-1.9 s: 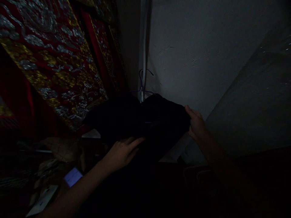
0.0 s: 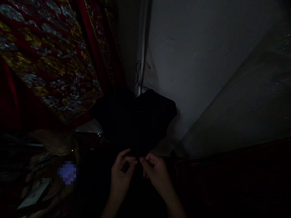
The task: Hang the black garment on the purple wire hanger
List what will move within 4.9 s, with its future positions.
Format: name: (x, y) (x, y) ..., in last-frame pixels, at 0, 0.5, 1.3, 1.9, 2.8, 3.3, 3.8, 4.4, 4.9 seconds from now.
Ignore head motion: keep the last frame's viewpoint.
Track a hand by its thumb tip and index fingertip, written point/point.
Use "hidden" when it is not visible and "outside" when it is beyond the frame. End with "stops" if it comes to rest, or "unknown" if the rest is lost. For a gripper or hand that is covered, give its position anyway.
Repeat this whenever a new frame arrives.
black garment: (130, 145) (129, 145) (131, 148) (128, 148) (136, 150) (125, 151) (131, 162) (137, 172) (128, 164)
left hand: (135, 160)/(130, 151) (137, 164)/(136, 160) (135, 164)/(133, 156) (139, 164)/(138, 163) (144, 109)/(148, 110) unknown
right hand: (139, 156)/(144, 166) (146, 147)/(145, 157) (138, 159)/(142, 164) (147, 135)/(147, 141) (147, 109)/(151, 116) (140, 144)/(142, 151) (139, 151)/(146, 137) (158, 124)/(149, 121) (150, 112)/(152, 116)

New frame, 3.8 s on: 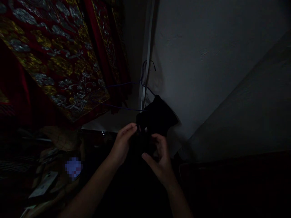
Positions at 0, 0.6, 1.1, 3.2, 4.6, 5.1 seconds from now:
black garment: (134, 162) (140, 173) (130, 163) (134, 143) (128, 129) (131, 142)
purple wire hanger: (141, 92) (141, 92) (141, 92) (142, 91) (165, 86) (146, 91)
left hand: (138, 127)/(139, 132) (141, 158)/(145, 158) (106, 140)/(105, 138) (114, 91)/(114, 94) unknown
right hand: (143, 151)/(150, 137) (163, 125)/(153, 121) (155, 112)/(156, 116) (192, 102)/(179, 105) (171, 112)/(175, 102) (174, 119)/(176, 96)

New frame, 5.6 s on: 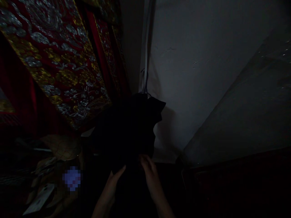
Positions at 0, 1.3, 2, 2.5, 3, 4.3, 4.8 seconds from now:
black garment: (130, 151) (132, 148) (133, 153) (133, 150) (131, 160) (141, 168) (134, 171)
right hand: (142, 154)/(139, 154) (144, 138)/(143, 144) (147, 112)/(146, 118) (141, 128)/(141, 134) (146, 154)/(146, 164) (170, 114)/(166, 107) (159, 118)/(163, 125)

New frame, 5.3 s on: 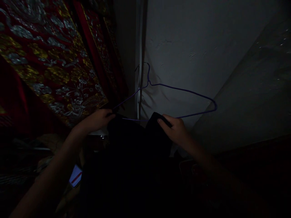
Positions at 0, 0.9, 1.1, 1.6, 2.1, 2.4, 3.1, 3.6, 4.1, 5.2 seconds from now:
black garment: (134, 165) (131, 158) (134, 159) (145, 156) (144, 149) (149, 147) (129, 169) (125, 136) (136, 141) (133, 144)
purple wire hanger: (150, 96) (149, 95) (149, 95) (147, 97) (144, 96) (150, 87) (101, 143) (135, 81) (140, 96) (141, 98)
right hand: (159, 119)/(164, 127) (158, 120)/(159, 127) (158, 121)/(156, 126) unknown

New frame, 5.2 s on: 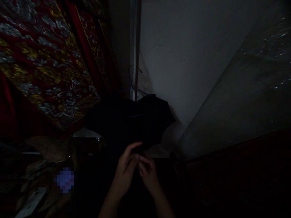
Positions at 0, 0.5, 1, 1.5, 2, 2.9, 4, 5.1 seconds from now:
black garment: (127, 145) (128, 145) (124, 151) (130, 150) (132, 149) (128, 182) (127, 173) (128, 150)
left hand: (138, 153)/(140, 143) (138, 100)/(135, 89) (135, 111)/(136, 91) (134, 132)/(129, 113) (129, 115)/(122, 97) (134, 150)/(138, 145) (122, 149)/(119, 150) (107, 102)/(113, 99)
right hand: (137, 160)/(136, 154) (137, 153)/(136, 154) (137, 106)/(135, 107) (181, 88)/(177, 94) (183, 143)/(183, 142) (134, 149)/(134, 137) (154, 112)/(154, 114) (168, 102)/(169, 99)

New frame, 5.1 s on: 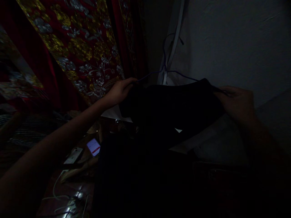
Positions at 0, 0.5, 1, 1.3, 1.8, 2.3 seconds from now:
black garment: (150, 139) (154, 141) (151, 138) (151, 134) (160, 135) (139, 171)
purple wire hanger: (165, 79) (165, 78) (163, 74) (163, 71) (169, 64) (122, 99)
left hand: (133, 86)/(139, 83) (137, 78)/(138, 79) (131, 83)/(131, 87) (136, 81)/(136, 83) (142, 70)/(145, 68) (136, 84)/(137, 94)

